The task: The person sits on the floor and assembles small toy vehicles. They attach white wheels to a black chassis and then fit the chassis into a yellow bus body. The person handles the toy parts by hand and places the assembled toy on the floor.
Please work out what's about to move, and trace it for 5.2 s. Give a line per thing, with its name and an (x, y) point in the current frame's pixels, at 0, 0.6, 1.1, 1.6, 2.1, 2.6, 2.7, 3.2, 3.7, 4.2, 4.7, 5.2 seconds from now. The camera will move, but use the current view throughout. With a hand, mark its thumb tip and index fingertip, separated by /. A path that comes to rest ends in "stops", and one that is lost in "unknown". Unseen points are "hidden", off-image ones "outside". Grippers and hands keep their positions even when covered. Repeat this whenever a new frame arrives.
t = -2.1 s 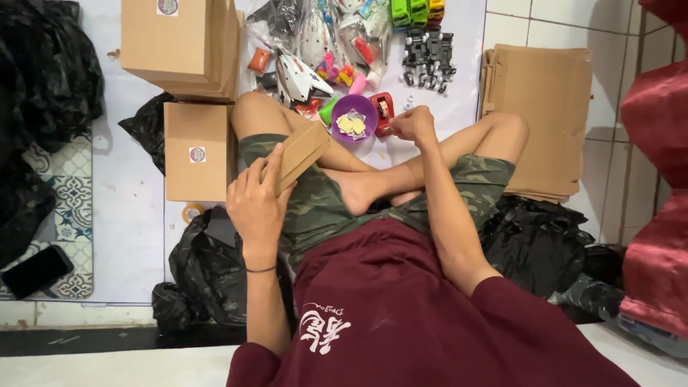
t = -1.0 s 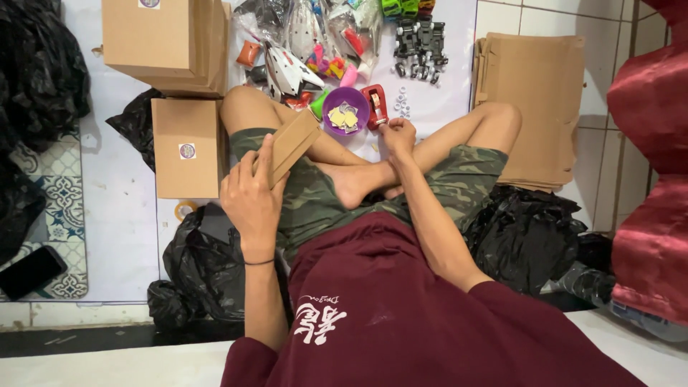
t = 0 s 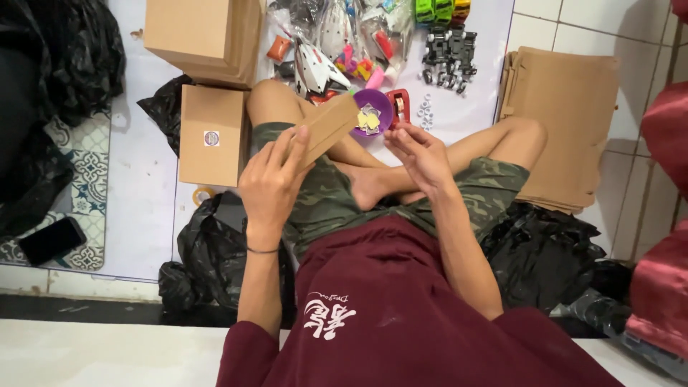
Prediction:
brown cardboard box with round sticker: (320, 131) (367, 110) (382, 102) (388, 101) (383, 98) (382, 97) (381, 98) (317, 98) (195, 143) (206, 133) stops
left hand: (312, 161)/(306, 127) (361, 138)/(363, 108) (377, 123)/(389, 102) (391, 126)/(403, 105) (393, 128)/(404, 107) (378, 121)/(388, 98) (374, 122)/(382, 98) (357, 155)/(334, 119) (169, 172)/(160, 176) (185, 167)/(176, 173) (302, 95)/(292, 91) (453, 89)/(453, 84)
right hand: (399, 130)/(397, 126) (397, 142)/(404, 115) (403, 133)/(402, 129) (391, 127)/(395, 118) (389, 128)/(404, 143) (387, 127)/(395, 141) (401, 127)/(402, 135) (381, 80)/(382, 68) (213, 105)/(227, 88) (229, 104)/(241, 99) (423, 107)/(423, 100) (478, 87)/(484, 78)

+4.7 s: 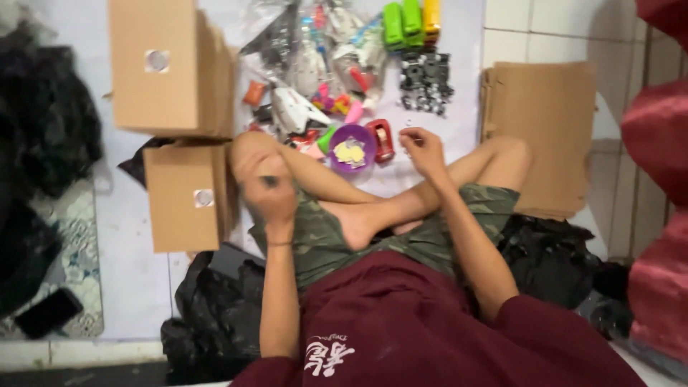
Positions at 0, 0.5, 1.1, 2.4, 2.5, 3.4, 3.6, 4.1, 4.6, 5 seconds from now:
black toy chassis: hidden hidden hidden (405, 116) (392, 135) (369, 151) (372, 155) (412, 167) (410, 175) (410, 175)
small black gearbox with axle: hidden hidden hidden (456, 108) (463, 100) (463, 110) (462, 124) (472, 139) (450, 162) (413, 211)
left hand: (278, 157)/(267, 154) (429, 117)/(429, 112) (429, 89)/(431, 80) (404, 127)/(402, 122) (386, 142)/(382, 136) (359, 157)/(358, 146) (359, 158)/(361, 149) (405, 170)/(408, 160) (431, 194)/(422, 153) (427, 226)/(425, 187)
right hand: (402, 139)/(401, 131) (455, 109)/(459, 99) (442, 90)/(451, 81) (453, 107)/(461, 97) (466, 104)/(476, 85) (474, 103)/(468, 100) (474, 117)/(466, 114) (484, 135)/(477, 127) (451, 175)/(454, 146) (413, 226)/(409, 193)

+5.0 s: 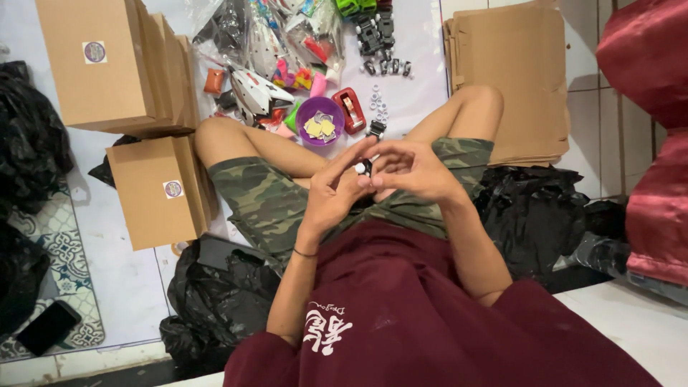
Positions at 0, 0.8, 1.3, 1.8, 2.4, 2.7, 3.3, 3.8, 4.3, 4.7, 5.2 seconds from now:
small black gearbox with axle: (364, 168) (338, 172) (338, 179) (343, 177) (337, 179) (339, 178) (344, 173) (350, 159) (355, 159) (362, 180) (354, 178)
small white toy wheel: hidden hidden hidden (376, 178) (365, 192) (368, 186) (366, 181) (368, 166) (366, 180) (366, 200) (363, 203)
left hand: (374, 178)/(368, 139) (354, 179)/(331, 152) (350, 187)/(329, 162) (354, 189)/(350, 179) (344, 186)/(351, 187) (344, 183)/(355, 183) (360, 178)/(349, 181) (364, 167)/(355, 167) (360, 187)/(352, 173) (359, 186)/(359, 193) (353, 205)/(354, 190)
right hand: (371, 185)/(364, 153) (387, 94)/(386, 82) (391, 83)/(388, 77) (372, 188)/(374, 162) (364, 196)/(364, 179) (363, 189)/(363, 176) (371, 177)/(374, 170) (368, 165)/(377, 163) (357, 186)/(374, 181) (362, 196)/(375, 202) (358, 201)/(376, 205)

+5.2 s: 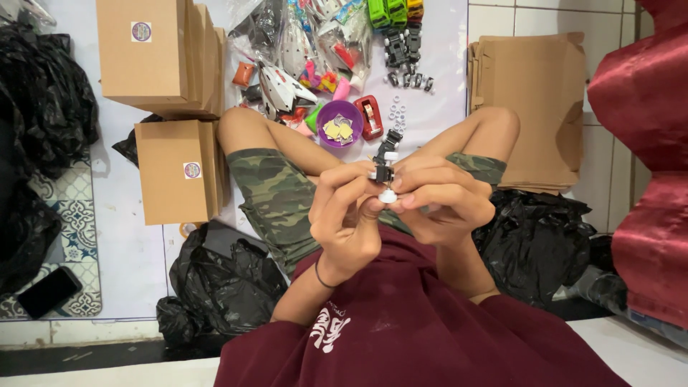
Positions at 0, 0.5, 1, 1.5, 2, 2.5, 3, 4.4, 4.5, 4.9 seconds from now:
small black gearbox with axle: (383, 172) (378, 159) (378, 144) (374, 130) (375, 127) (381, 149) (383, 148) (383, 161) stops
small white toy wheel: (388, 197) (380, 180) (378, 164) (380, 144) (378, 143) (374, 163) (371, 153) stops
left hand: (380, 196)/(381, 184) (365, 184)/(372, 177) (370, 164)/(373, 166) (373, 145)/(377, 142) (369, 144)/(373, 141) (366, 155)/(376, 157) (372, 160)/(361, 147) (373, 160)/(359, 154) (374, 162)/(362, 157) (368, 157)/(363, 154)
right hand: (383, 195)/(400, 201) (379, 178)/(399, 185) (378, 164)/(393, 177) (389, 143)/(399, 130) (383, 148)/(395, 132) (389, 155)/(388, 138) (391, 156)/(394, 140) (387, 174)/(393, 165) (387, 175)/(393, 167) (380, 174)/(387, 168)

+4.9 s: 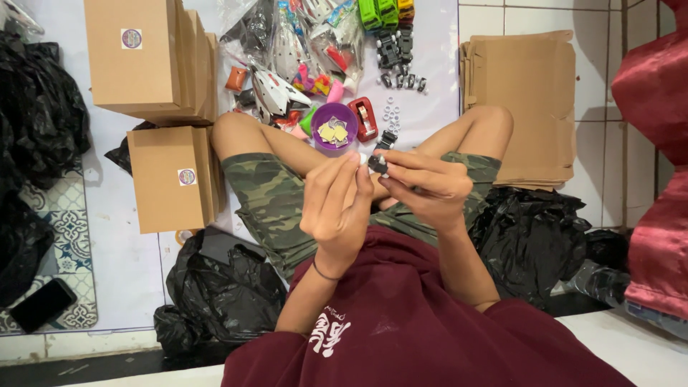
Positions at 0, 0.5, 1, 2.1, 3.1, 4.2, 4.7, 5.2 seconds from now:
small black gearbox with axle: (377, 163) (377, 167) (399, 156) (372, 150) (358, 177) (352, 181) (353, 178) (339, 174)
small white toy wheel: (362, 159) (363, 160) (386, 167) (372, 158) (355, 184) hidden hidden (327, 166)
small white toy wheel: hidden hidden hidden hidden (389, 130) (367, 174) (370, 168) (351, 174)
left hand: (363, 160)/(358, 158) (365, 160)/(358, 157) (391, 171)/(373, 162) (368, 156)/(369, 147) (336, 168)/(361, 164) (351, 192)/(359, 167) (355, 186)/(363, 161) (325, 179)/(338, 142)
right hand: (376, 177)/(382, 170) (380, 174)/(383, 171) (392, 165)/(400, 150) (422, 127)/(416, 123) (372, 139)/(383, 132) (362, 181)/(369, 177) (367, 178)/(376, 172) (376, 167)/(366, 165)

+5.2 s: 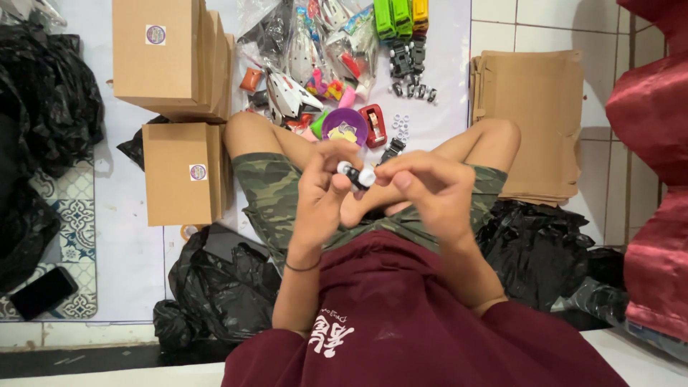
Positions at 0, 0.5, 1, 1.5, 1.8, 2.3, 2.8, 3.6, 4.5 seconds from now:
small black gearbox with axle: (355, 176) (365, 171) (365, 175) (368, 167) (370, 162) (365, 153) stops
small white toy wheel: (344, 168) (359, 158) (362, 156) (365, 154) (367, 152) (363, 144) (363, 143) (370, 139) (369, 143)
small white toy wheel: (367, 177) (375, 171) (373, 174) (371, 167) stops
left hand: (342, 180)/(355, 145) (347, 161)/(338, 136) (378, 177)/(372, 163) (372, 170)/(368, 156) (364, 165)/(366, 158) (362, 162)/(361, 159) stops
right hand: (391, 172)/(382, 170) (382, 164)/(377, 164) (382, 166)/(378, 175) (375, 170)/(376, 162) (378, 168)/(377, 160) (371, 169)/(372, 156) (370, 167)/(371, 159) (371, 163)/(373, 158) (375, 166)/(374, 163)

